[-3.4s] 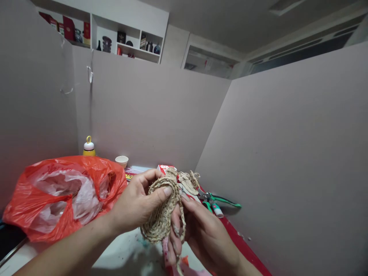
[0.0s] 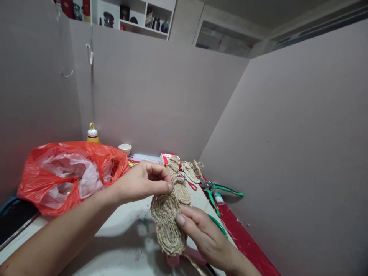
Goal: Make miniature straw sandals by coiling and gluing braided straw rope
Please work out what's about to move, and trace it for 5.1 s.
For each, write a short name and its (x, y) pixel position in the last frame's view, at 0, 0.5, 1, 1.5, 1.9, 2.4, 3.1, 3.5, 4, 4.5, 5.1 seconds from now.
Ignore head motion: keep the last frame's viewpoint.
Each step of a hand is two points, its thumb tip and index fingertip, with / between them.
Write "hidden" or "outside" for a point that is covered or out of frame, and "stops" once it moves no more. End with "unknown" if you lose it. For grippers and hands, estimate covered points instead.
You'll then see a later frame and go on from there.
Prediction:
coiled straw sole with loose braid: (168, 222) (173, 213) (183, 186) (183, 189) (183, 190) (187, 183) (176, 180) (184, 194) (186, 202) (166, 166) (183, 180)
left hand: (174, 188)/(170, 190) (171, 172)/(168, 176) (182, 177)/(179, 186) (182, 181)/(176, 187) (181, 182)/(175, 190) (187, 186)/(186, 178) (177, 172)/(177, 182) (186, 186)/(186, 197) (189, 193)/(184, 202) (166, 167)/(167, 173) (182, 187)/(178, 181)
right hand: (175, 212)/(178, 230) (179, 204)/(184, 222) (190, 185)/(176, 186) (189, 187)/(182, 197) (189, 188)/(184, 200) (189, 190)/(183, 185) (197, 181)/(191, 178) (191, 185)/(187, 184) (189, 189)/(188, 190) (204, 175)/(194, 178) (188, 180)/(183, 188)

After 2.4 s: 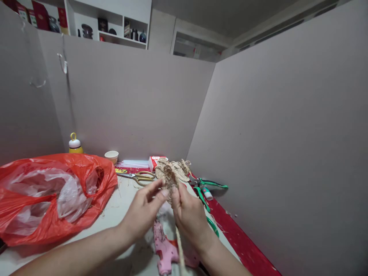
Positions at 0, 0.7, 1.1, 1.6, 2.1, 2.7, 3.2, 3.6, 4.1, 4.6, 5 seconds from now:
coiled straw sole with loose braid: (170, 184) (158, 183) (167, 196) (170, 205) (149, 170) (167, 182) (161, 186) (141, 181) stops
straw sandal with red and white beads: (171, 192) (171, 192) (171, 192) (171, 192) (171, 192) (171, 192) (171, 192) (172, 192) (173, 180) (167, 179) (166, 179)
left hand: (168, 188)/(168, 179) (158, 175)/(160, 185) (167, 188)/(169, 199) (170, 194)/(168, 205) (149, 171)/(151, 177) (165, 190)/(162, 183) (164, 193)/(162, 197) (147, 182)/(144, 184) (145, 182)/(143, 186) stops
right hand: (172, 191)/(168, 188) (178, 181)/(174, 179) (172, 186)/(169, 186) (172, 190)/(171, 191) (184, 174)/(177, 179) (171, 181)/(168, 190) (175, 188)/(165, 187) (178, 181)/(178, 179) (174, 185)/(174, 180) (166, 189)/(169, 181) (167, 186)/(168, 180)

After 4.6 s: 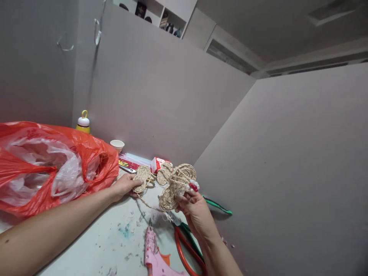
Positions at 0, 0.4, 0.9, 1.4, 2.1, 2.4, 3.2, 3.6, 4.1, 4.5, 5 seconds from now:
coiled straw sole with loose braid: (142, 179) (142, 180) (142, 180) (142, 180) (142, 180) (142, 180) (142, 179) (142, 179) (145, 179) (161, 179) (170, 185)
straw sandal with red and white beads: (178, 186) (177, 186) (175, 186) (178, 184) (181, 186) (173, 186) (178, 188) (183, 189) (178, 191) (187, 189) (198, 217)
left hand: (148, 181)/(143, 185) (149, 181)/(144, 185) (149, 182)/(144, 186) (148, 182)/(144, 186) (149, 182)/(145, 186) (149, 181)/(145, 185) (149, 183)/(144, 185) (149, 183)/(145, 185) (149, 182)/(146, 184) (163, 184)/(159, 186) (177, 192)/(172, 194)
right hand: (174, 197)/(178, 189) (176, 194)/(177, 187) (176, 194)/(176, 190) (176, 194)/(177, 188) (176, 198)/(180, 187) (177, 188)/(178, 189) (182, 189)/(179, 187) (185, 192)/(184, 186) (183, 190)/(181, 188) (190, 187)/(190, 183) (199, 185)/(189, 184)

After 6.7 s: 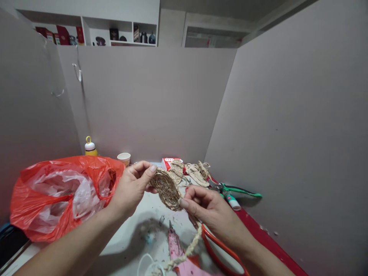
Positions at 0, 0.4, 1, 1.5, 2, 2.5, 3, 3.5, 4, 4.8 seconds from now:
coiled straw sole with loose braid: (167, 189) (168, 190) (169, 191) (180, 209) (178, 211) (174, 203) (174, 199) (170, 204) (167, 203) (165, 204)
left hand: (160, 166)/(157, 175) (158, 165)/(156, 173) (160, 168)/(159, 175) (178, 188)/(176, 190) (180, 191)/(178, 193) (171, 181)/(169, 185) (173, 181)/(172, 173) (182, 195)/(182, 193) (180, 193)/(179, 189) (176, 197)/(172, 197)
right hand: (180, 198)/(189, 207) (184, 195)/(191, 201) (179, 205)/(177, 195) (184, 199)/(183, 193) (183, 203)/(182, 196) (185, 203)/(183, 194) (182, 199)/(184, 188) (179, 201)/(181, 194) (177, 205)/(176, 194) (180, 215)/(181, 209)

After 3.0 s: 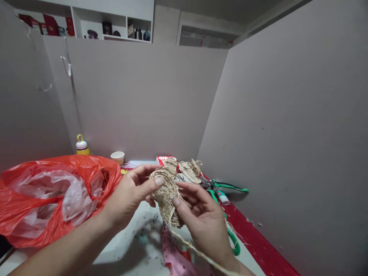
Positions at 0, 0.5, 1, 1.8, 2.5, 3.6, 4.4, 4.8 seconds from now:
coiled straw sole with loose braid: (167, 198) (163, 202) (159, 201) (158, 203) (148, 186) (145, 189) (150, 196) (151, 196)
pink hot glue gun: (175, 259) (175, 259) (175, 259) (175, 259) (175, 259) hidden (218, 217) (215, 216)
left hand: (165, 180)/(165, 171) (174, 193)/(174, 191) (172, 191)/(172, 187) (169, 195)/(164, 195) (159, 179)/(156, 177) (155, 177)/(153, 180) (161, 178)/(163, 182) (161, 178)/(163, 183)
right hand: (174, 197)/(176, 186) (171, 199)/(174, 192) (169, 203)/(169, 193) (172, 212)/(173, 207) (188, 194)/(185, 200) unknown

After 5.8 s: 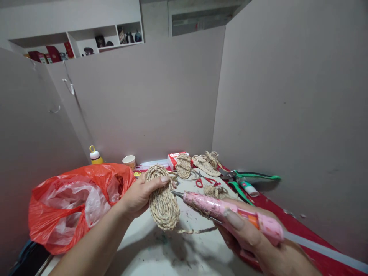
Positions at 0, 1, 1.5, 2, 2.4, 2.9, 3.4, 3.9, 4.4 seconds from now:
coiled straw sole with loose braid: (162, 198) (160, 194) (147, 182) (146, 189) (154, 207) (157, 208) (159, 209) (160, 204) (163, 205)
pink hot glue gun: (232, 215) (233, 217) (193, 247) (154, 275) stops
left hand: (170, 178)/(172, 182) (168, 176)/(169, 180) (153, 165)/(153, 169) (151, 173)/(156, 177) (161, 186)/(168, 192) (169, 188)/(169, 200) (171, 187)/(172, 201) (170, 183)/(172, 193) (172, 186)/(171, 196)
right hand: (216, 209)/(194, 206) (216, 211)/(191, 199) unknown

